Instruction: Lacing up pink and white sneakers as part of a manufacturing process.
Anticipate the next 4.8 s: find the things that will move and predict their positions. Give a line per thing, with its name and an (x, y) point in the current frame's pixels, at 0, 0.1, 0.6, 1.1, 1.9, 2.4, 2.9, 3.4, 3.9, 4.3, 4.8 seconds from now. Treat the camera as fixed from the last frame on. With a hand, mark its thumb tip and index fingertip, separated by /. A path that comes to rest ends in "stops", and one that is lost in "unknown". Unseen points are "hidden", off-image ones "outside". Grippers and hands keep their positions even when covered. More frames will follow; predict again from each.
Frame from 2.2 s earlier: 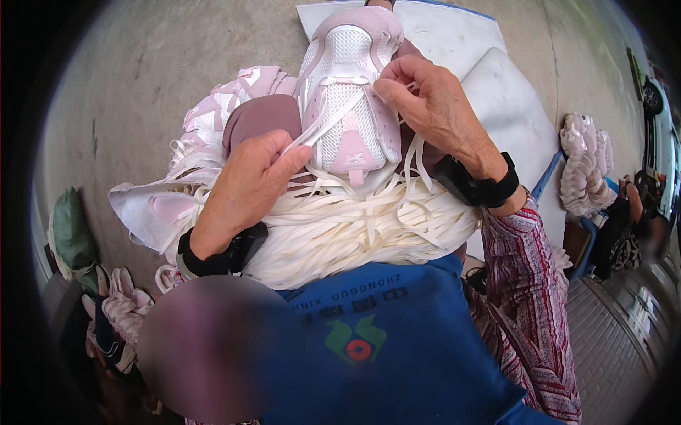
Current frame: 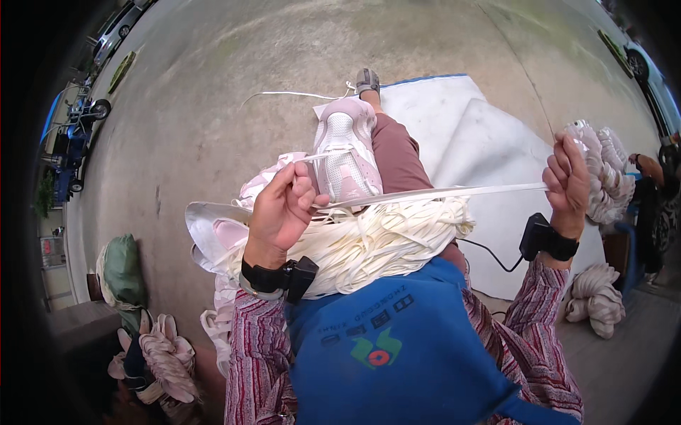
white flat shoelace: (404, 194) (404, 213) (353, 191) (334, 179) (350, 179) (359, 174) (353, 180) (343, 188) (346, 185) (357, 168) (325, 158)
left hand: (292, 164)/(306, 175) (295, 165)/(311, 172) (385, 269)/(385, 282) (334, 176)/(350, 182) (369, 227)/(368, 225) (361, 210)/(375, 228) (352, 198)/(366, 204) (337, 179)/(354, 180) (341, 181)/(346, 176) (336, 182)/(350, 185) (187, 232)/(189, 233)
right hand: (560, 135)/(551, 135) (559, 151)/(547, 154) (346, 200)/(350, 205) (325, 254)/(331, 250) (354, 196)/(362, 204) (370, 183)/(365, 196) (361, 199)/(362, 207) (338, 218)/(346, 222) (342, 221)/(348, 221) (383, 188)/(381, 198) (431, 138)/(429, 145)

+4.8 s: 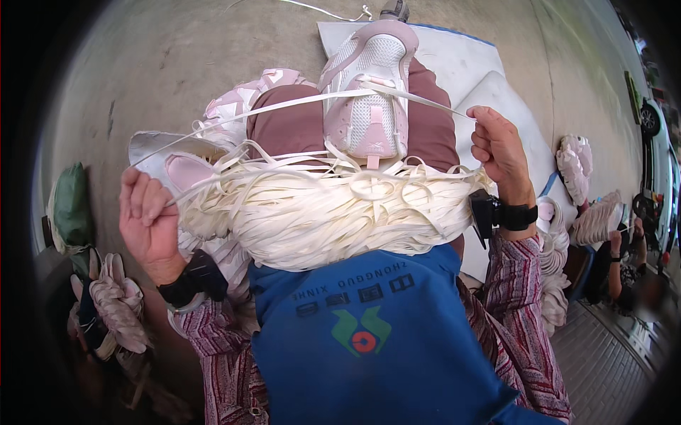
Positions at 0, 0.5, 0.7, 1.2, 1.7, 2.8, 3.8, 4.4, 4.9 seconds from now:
white flat shoelace: (360, 92) (373, 92) (364, 88) (378, 90) (372, 88) (373, 92) (372, 88) (375, 89) (377, 85)
left hand: (132, 173)/(134, 177) (68, 253)/(67, 238) (83, 184)/(92, 158) (315, 93)/(313, 101) (319, 83)/(311, 83) (335, 89)/(329, 96) (339, 82)/(331, 83) (344, 85)/(333, 83) (352, 109)/(349, 86)
right hand: (479, 111)/(472, 116) (484, 107)/(482, 113) (484, 103)/(484, 102) (436, 135)/(436, 130) (456, 128)/(454, 123) (413, 102)/(411, 102) (410, 94)/(411, 102) (402, 104)/(422, 88) (404, 116)/(403, 107)

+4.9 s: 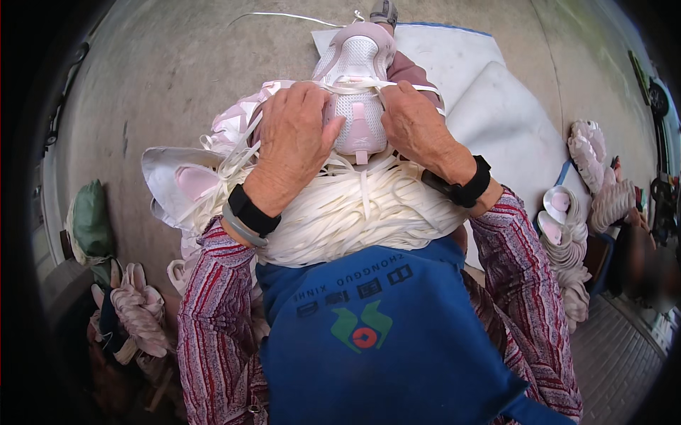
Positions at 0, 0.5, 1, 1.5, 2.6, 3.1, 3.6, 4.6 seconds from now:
pink and white sneaker: (356, 89) (354, 88) (344, 78) (346, 78) (349, 79) (347, 81) (348, 79) (354, 94)
white flat shoelace: (356, 86) (352, 85) (334, 89) (336, 85) (334, 86) (333, 83) (327, 82) (367, 221)
left hand: (334, 112)/(326, 91) (335, 116)/(321, 90) (339, 124)/(320, 88) (323, 112)/(316, 80) (318, 121)/(312, 89) (311, 91)/(310, 94) (313, 94)/(312, 92) (373, 121)/(391, 141)
right hand: (389, 113)/(388, 104) (385, 113)/(377, 95) (358, 112)/(357, 104) (337, 103)/(347, 102) (330, 108)/(329, 105) (329, 106)/(328, 103) (329, 102)/(331, 103) (402, 354)/(387, 348)

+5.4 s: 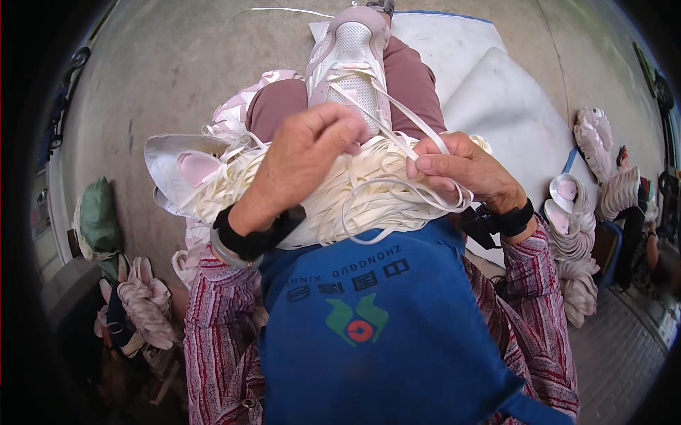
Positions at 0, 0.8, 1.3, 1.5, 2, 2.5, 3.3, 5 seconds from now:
white flat shoelace: (396, 133) (392, 129) (338, 120) (336, 90) (346, 76) (333, 94) (354, 115) (343, 123)
left hand: (360, 133)/(364, 136) (320, 75)/(314, 84) (357, 97)/(366, 113) (332, 106)/(327, 100) (323, 111)/(335, 77) (303, 117)/(316, 94) (397, 154)/(381, 170) (345, 113)/(367, 125)
right hand: (421, 158)/(412, 173) (404, 151)/(384, 164) (328, 186)/(330, 182) (368, 134)/(379, 135) (361, 71)/(364, 66) (382, 77)/(391, 77) (365, 118)/(360, 135) (354, 143)/(345, 159)

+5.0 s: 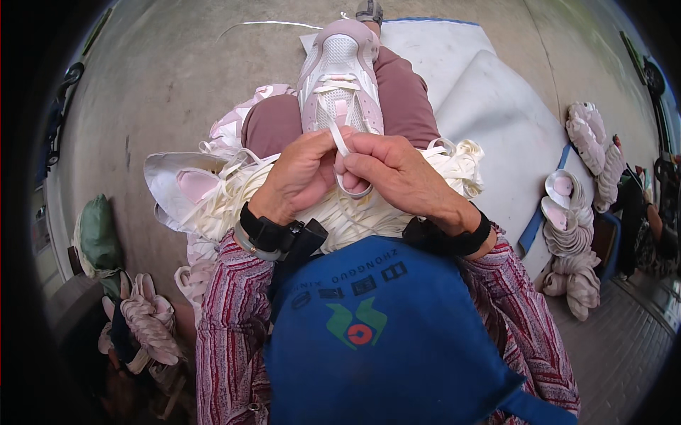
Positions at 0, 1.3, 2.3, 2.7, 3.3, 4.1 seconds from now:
white flat shoelace: (337, 136) (336, 101) (340, 97) stops
left hand: (339, 126)/(361, 137) (152, 153)/(161, 135) (302, 108)/(297, 119) (300, 103)/(293, 111) (301, 120)/(303, 128) (301, 98)/(299, 103)
right hand: (348, 156)/(341, 171) (420, 132)/(412, 124) (397, 102)/(390, 92) (405, 96)/(403, 92) (407, 139)/(400, 134) (403, 109)/(401, 108)

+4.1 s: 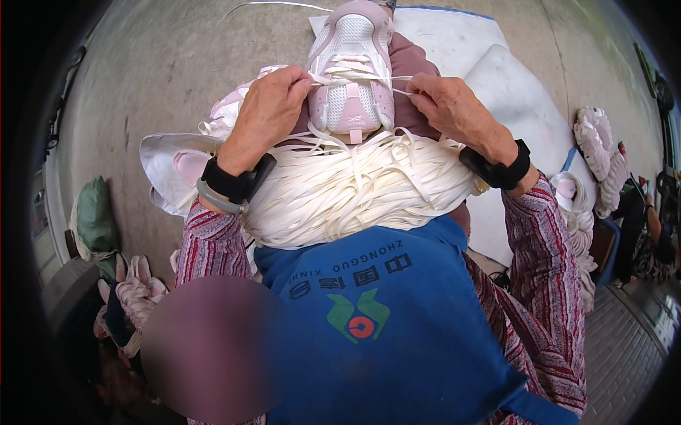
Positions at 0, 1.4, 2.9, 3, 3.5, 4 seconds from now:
pink and white sneaker: (352, 72) (349, 71) (347, 68) (347, 68) (344, 61) (343, 58)
white flat shoelace: (351, 78) (347, 75) (347, 69) (346, 67) (332, 69) (325, 68)
left hand: (306, 80)/(305, 85) (321, 94)/(309, 79) stops
right hand: (414, 97)/(412, 95) (385, 79)/(390, 80) (386, 97)/(381, 84) (382, 93)/(377, 82) (339, 93)/(344, 90) (331, 88)/(339, 85)

